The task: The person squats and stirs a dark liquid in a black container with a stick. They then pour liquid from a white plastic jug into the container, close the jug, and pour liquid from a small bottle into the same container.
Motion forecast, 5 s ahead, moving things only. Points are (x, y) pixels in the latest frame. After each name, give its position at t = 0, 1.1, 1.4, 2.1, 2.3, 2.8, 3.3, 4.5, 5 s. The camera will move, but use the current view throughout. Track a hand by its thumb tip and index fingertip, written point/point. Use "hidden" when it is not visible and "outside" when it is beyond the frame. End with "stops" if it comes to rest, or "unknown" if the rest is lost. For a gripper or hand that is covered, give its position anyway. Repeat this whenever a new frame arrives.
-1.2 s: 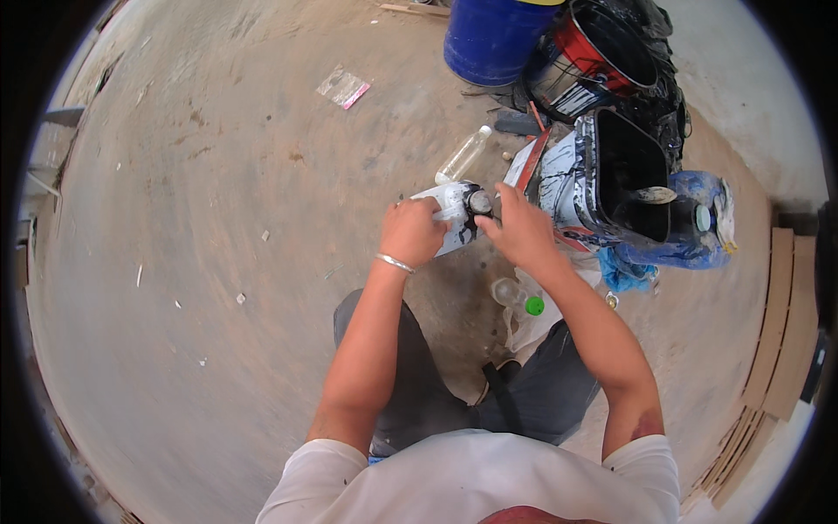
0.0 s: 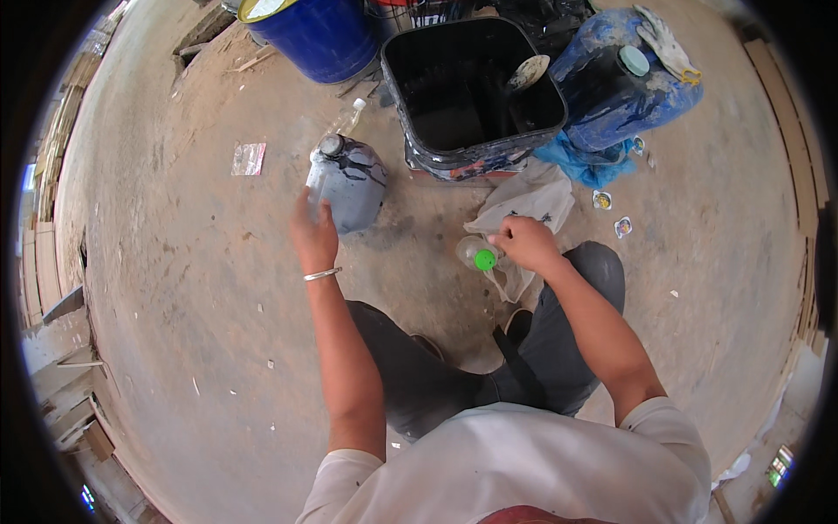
clear bottle with green cap: (477, 254) (429, 252) (328, 211) (377, 55) (388, 46) (377, 43) (388, 38) (385, 26) (388, 23)
left hand: (319, 199)/(305, 190) (431, 276)/(419, 242) (345, 243)/(306, 207) (384, 70)/(392, 53) (398, 59)/(396, 50) (390, 50)/(388, 47) (400, 46)/(398, 43) (358, 37)/(380, 30) (363, 37)/(386, 26)
right hand: (493, 242)/(499, 235) (481, 257)/(470, 230) (478, 264)/(474, 246) (456, 266)/(448, 251) (455, 266)/(447, 250) (457, 261)/(449, 243) (457, 256)/(450, 240) (455, 251)/(449, 241) (453, 250)/(450, 242)

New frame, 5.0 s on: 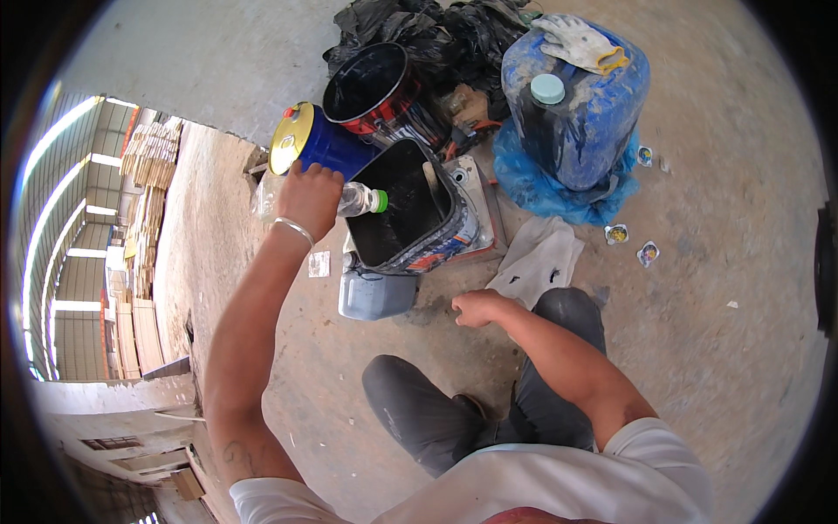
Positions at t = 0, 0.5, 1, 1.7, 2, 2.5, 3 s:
left hand: (319, 202)/(329, 189) (324, 208)/(328, 198) (335, 200)/(334, 195) (347, 196)/(345, 191) (347, 189)/(344, 186) (348, 184)/(347, 180) (349, 193)/(348, 190)

